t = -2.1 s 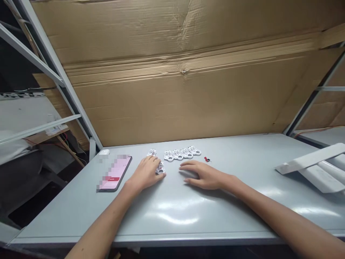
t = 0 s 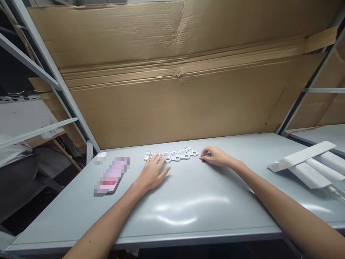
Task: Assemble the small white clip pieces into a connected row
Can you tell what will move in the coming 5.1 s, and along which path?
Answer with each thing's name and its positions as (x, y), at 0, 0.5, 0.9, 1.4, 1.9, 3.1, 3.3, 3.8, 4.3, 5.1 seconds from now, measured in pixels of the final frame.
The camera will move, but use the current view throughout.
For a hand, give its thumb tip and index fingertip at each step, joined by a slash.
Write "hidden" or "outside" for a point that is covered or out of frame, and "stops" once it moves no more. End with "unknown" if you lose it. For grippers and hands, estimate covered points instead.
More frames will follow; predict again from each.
white plastic clip piece: (167, 156) (167, 156) (169, 164) (170, 167) (173, 172) (177, 172) (178, 173) (177, 172) (171, 170) (167, 161)
left hand: (168, 168)/(167, 160) (173, 174)/(173, 166) (174, 175)/(177, 173) (171, 174)/(173, 165) (172, 177)/(177, 170) (176, 178)/(177, 169) (177, 179)/(177, 170) (176, 178)/(176, 169) (173, 177)/(172, 167) (171, 171)/(172, 170)
right hand: (204, 159)/(203, 162) (202, 157)/(203, 162) (201, 155)/(202, 159) (196, 150)/(196, 154) (186, 155)/(184, 156) (183, 168)/(180, 171) (181, 171)/(178, 174) (182, 173)/(176, 173) (181, 178)/(172, 173) (187, 167)/(181, 165)

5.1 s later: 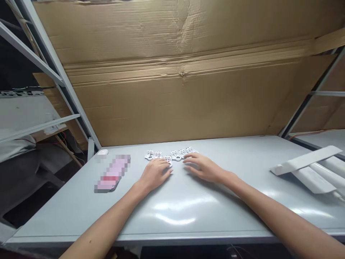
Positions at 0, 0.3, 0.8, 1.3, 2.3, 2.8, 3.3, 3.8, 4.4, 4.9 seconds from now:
white plastic clip piece: (176, 155) (176, 155) (176, 155) (176, 155) (178, 166) (178, 165) (179, 166) (182, 168) (182, 168) (184, 171)
left hand: (172, 170)/(172, 169) (172, 176)/(174, 169) (170, 172)/(171, 163) (178, 174)/(179, 165) (178, 169)/(179, 162) (176, 170)/(178, 158) (176, 171)/(178, 164) (178, 172)/(182, 167) (179, 173)/(178, 165) (181, 177)/(180, 169)
right hand: (187, 167)/(182, 165) (204, 155)/(204, 159) (202, 159)/(202, 161) (200, 150)/(199, 152) (189, 152)/(192, 157) (187, 157)/(187, 152) (187, 159)/(185, 157) (188, 159)/(186, 156) (189, 158)/(189, 154) (187, 159)/(187, 160)

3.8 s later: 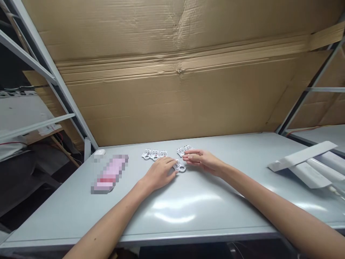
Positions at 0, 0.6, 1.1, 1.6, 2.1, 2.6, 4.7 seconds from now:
left hand: (176, 171)/(180, 166) (177, 172)/(176, 164) (179, 175)/(178, 167) (179, 177)/(179, 169) (179, 177)/(179, 168) (180, 177)/(179, 170) (179, 182)/(179, 179)
right hand: (186, 157)/(184, 154) (186, 157)/(187, 152) (185, 157)/(185, 159) (184, 160)/(181, 160) (184, 162)/(183, 166) (185, 166)/(183, 171) (187, 168)/(182, 165)

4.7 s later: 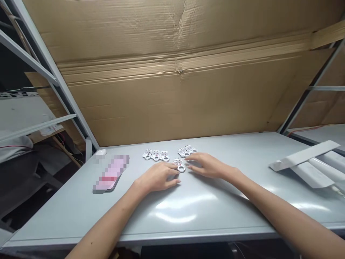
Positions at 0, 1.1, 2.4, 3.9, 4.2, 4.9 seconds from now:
white plastic clip piece: (180, 165) (173, 154) stops
white plastic clip piece: (183, 152) (182, 152) (176, 169) stops
left hand: (180, 182)/(180, 179) (177, 170)/(177, 160) (179, 176)/(178, 166) stops
right hand: (188, 168)/(183, 165) (184, 170)/(180, 156) (192, 159)/(185, 152) (204, 158)/(203, 159) (206, 160)/(206, 161) (205, 160)/(203, 162)

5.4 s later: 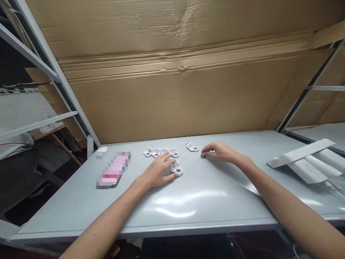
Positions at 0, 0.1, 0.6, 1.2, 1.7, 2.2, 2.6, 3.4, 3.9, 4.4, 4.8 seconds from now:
right hand: (205, 155)/(201, 158) (204, 154)/(201, 156) (190, 155)/(187, 157) (188, 158)/(183, 157) (187, 160)/(181, 158) (185, 155)/(182, 156) (187, 151)/(186, 159) (187, 150)/(188, 153) (188, 149)/(188, 155) (187, 156)/(183, 154) (184, 159)/(184, 161)

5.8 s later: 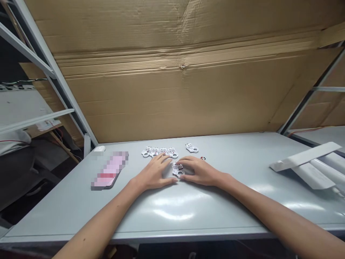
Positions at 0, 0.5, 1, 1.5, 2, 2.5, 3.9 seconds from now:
white plastic clip piece: (177, 170) (183, 155) (183, 152) stops
white plastic clip piece: (192, 147) (192, 147) (192, 147) (192, 147) (193, 149) (195, 150) (181, 168)
left hand: (178, 181)/(176, 162) (177, 174)/(176, 158) (177, 174)/(177, 159) (178, 175)/(177, 159) (178, 176)/(179, 166) (177, 173)/(178, 168) (177, 178)/(180, 167)
right hand: (182, 176)/(175, 166) (188, 159)/(181, 154) (184, 167)/(181, 164) (183, 164)/(177, 157) (196, 155)/(192, 154) (195, 152)/(191, 143) (197, 154)/(198, 157)

